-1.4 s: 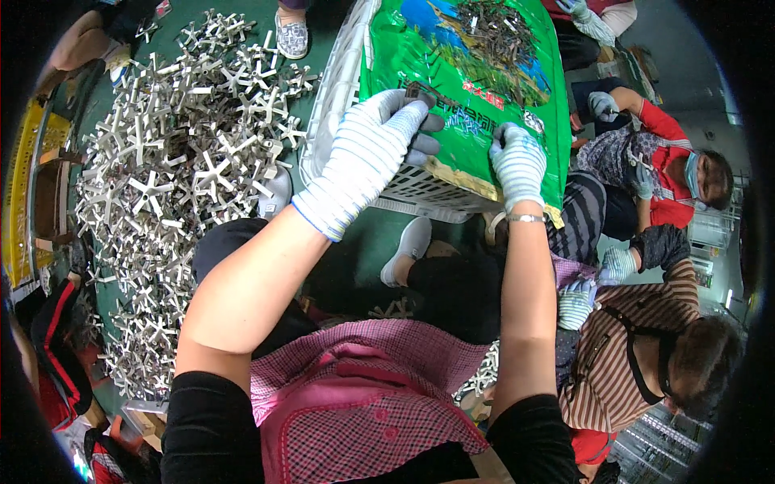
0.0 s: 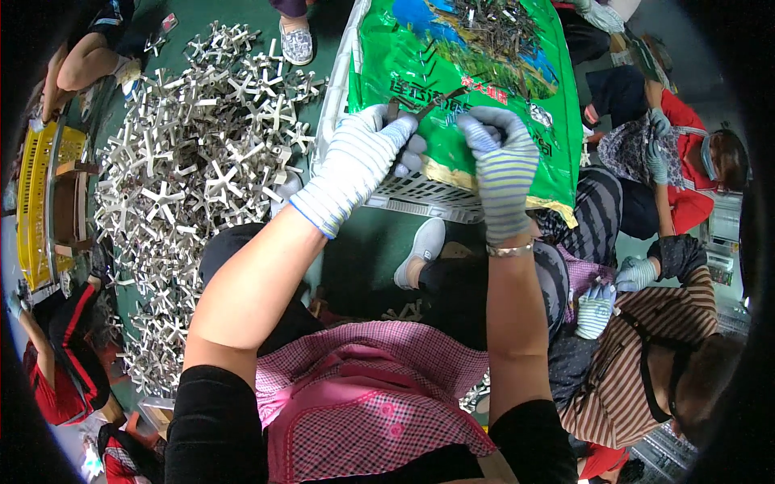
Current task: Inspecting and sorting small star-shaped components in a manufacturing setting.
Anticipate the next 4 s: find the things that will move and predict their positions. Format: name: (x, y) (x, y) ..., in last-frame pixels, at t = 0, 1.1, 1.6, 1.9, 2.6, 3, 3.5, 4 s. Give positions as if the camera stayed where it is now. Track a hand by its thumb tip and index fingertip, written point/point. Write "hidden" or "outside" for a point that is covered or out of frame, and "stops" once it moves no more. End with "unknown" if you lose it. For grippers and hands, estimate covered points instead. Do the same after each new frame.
bundle of dark metal strips: (397, 114) (419, 113) (431, 129) (440, 145) (442, 163) (449, 172) (450, 176) (436, 121)
left hand: (412, 117)/(416, 124) (419, 119)/(425, 120) (418, 121)/(422, 119) (423, 139)/(424, 128) (424, 152)/(430, 129) (430, 164)/(437, 136) (434, 168)/(444, 145) (426, 114)/(434, 112)
right hand: (464, 120)/(471, 117) (453, 117)/(466, 97) (462, 113)/(471, 96) (466, 112)/(472, 93) (464, 115)/(464, 99) (467, 119)/(464, 107) (469, 118)/(465, 112) (587, 149)/(588, 138)

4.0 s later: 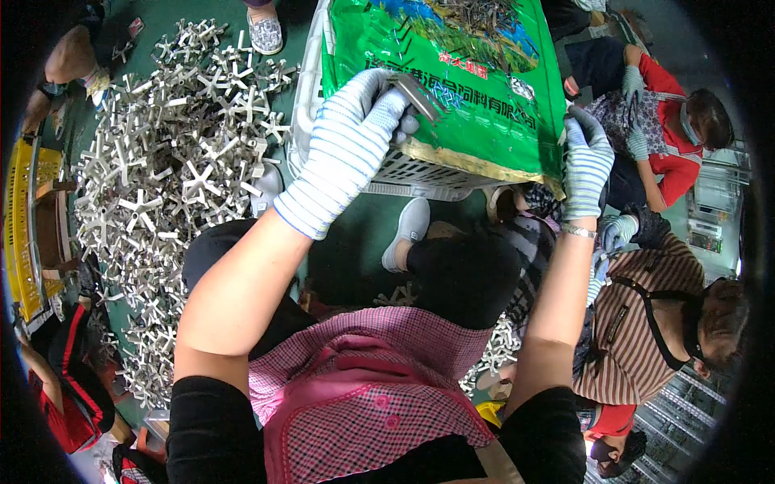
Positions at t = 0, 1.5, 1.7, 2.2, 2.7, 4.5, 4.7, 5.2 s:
bundle of dark metal strips: (415, 97) (403, 104) (390, 92) (379, 78) (375, 75) (390, 90) (391, 91) (400, 92)
left hand: (404, 90)/(412, 88) (414, 107)/(424, 112) (399, 90)/(407, 93) (385, 73)/(396, 77) (384, 75)/(391, 78) (394, 88)/(407, 92) (397, 90)/(409, 95) (403, 100)/(416, 97)
right hand: (571, 119)/(571, 107) (425, 106)/(424, 89) (471, 91)/(478, 70) (470, 103)/(474, 88) (482, 96)/(483, 80) (429, 98)/(426, 85) (429, 93)/(434, 76) (417, 93)/(429, 75)

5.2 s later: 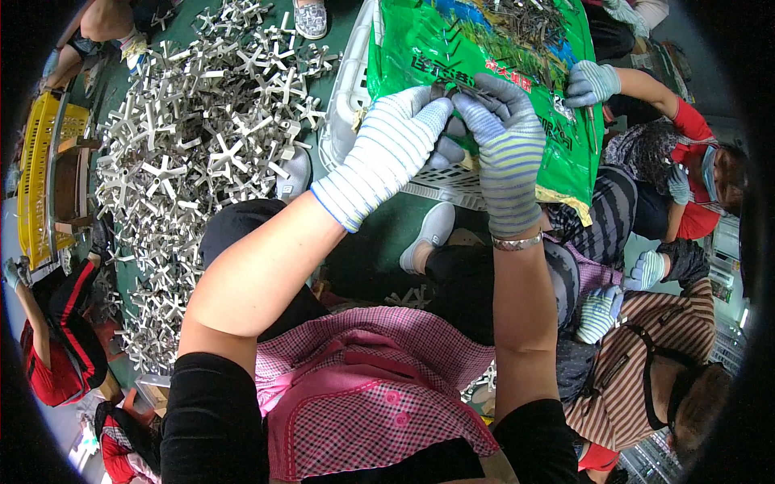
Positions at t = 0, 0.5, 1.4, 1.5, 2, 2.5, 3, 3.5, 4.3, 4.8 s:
bundle of dark metal strips: (446, 94) (446, 96) (446, 87) (446, 81) (445, 81) (454, 102) (457, 129) (446, 96) (426, 77) (436, 84)
left hand: (448, 103)/(461, 102) (451, 104)/(463, 106) (448, 91)/(459, 93) (447, 84)/(457, 87) (448, 89)/(461, 89) (458, 95)/(474, 117) (472, 120)/(470, 147) (454, 100)/(454, 110) (427, 74)/(436, 86) (435, 83)/(442, 87)
right hand: (464, 99)/(477, 82) (465, 99)/(478, 84) (505, 95)/(511, 85) (545, 112)/(549, 101) (564, 172)/(565, 163) (492, 121)/(495, 99) (459, 105)/(456, 98) (462, 111)/(469, 88) (480, 98)/(485, 93) (482, 90)/(489, 80)

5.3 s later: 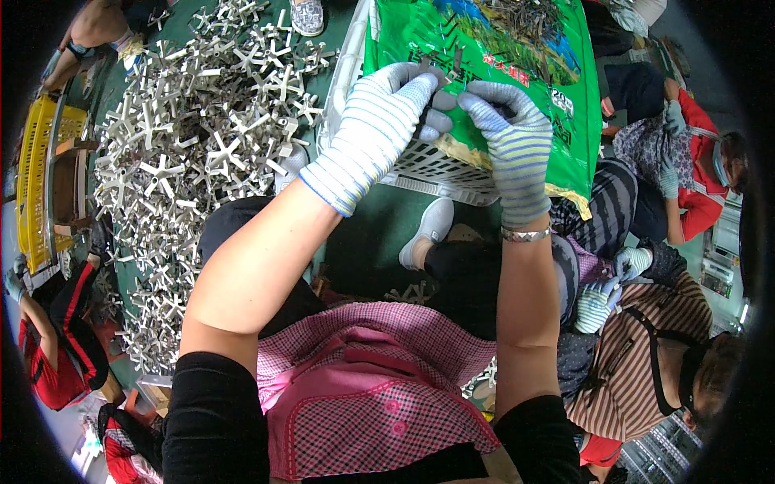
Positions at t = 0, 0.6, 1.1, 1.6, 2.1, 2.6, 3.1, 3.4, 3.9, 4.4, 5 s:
bundle of dark metal strips: (435, 79) (440, 83) (444, 87) (445, 85) (454, 90) (456, 89) (433, 86) (431, 69) (425, 66) (431, 55) (427, 66)
left hand: (431, 76)/(440, 79) (440, 84)/(446, 79) (444, 95)/(449, 84) (445, 89)/(450, 81) (452, 98)/(458, 87) (453, 100)/(459, 86) (437, 86)/(447, 81) (431, 69)/(440, 72) (434, 70)/(440, 77) (434, 55)/(439, 59) (428, 70)/(437, 70)
right hand: (467, 101)/(472, 91) (460, 98)/(474, 74) (460, 93)/(480, 75) (460, 94)/(477, 74) (466, 97)/(474, 79) (469, 92)/(476, 81) (520, 82)/(525, 72) (544, 92)/(545, 86) (537, 83)/(539, 75) (463, 94)/(474, 87) (475, 85)/(477, 82)

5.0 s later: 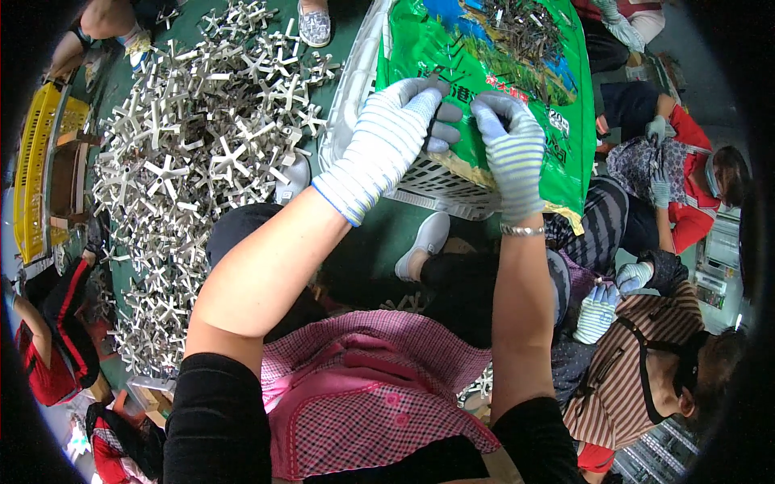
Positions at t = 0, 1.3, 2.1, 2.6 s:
bundle of dark metal strips: (436, 87) (460, 107) (460, 121) hidden
left hand: (438, 91)/(445, 91) (461, 123)/(472, 115) (462, 139)/(466, 126) (463, 133)/(461, 119)
right hand: (479, 106)/(480, 103) (468, 102)/(475, 95) (474, 106)/(476, 95) (567, 141)/(569, 134)

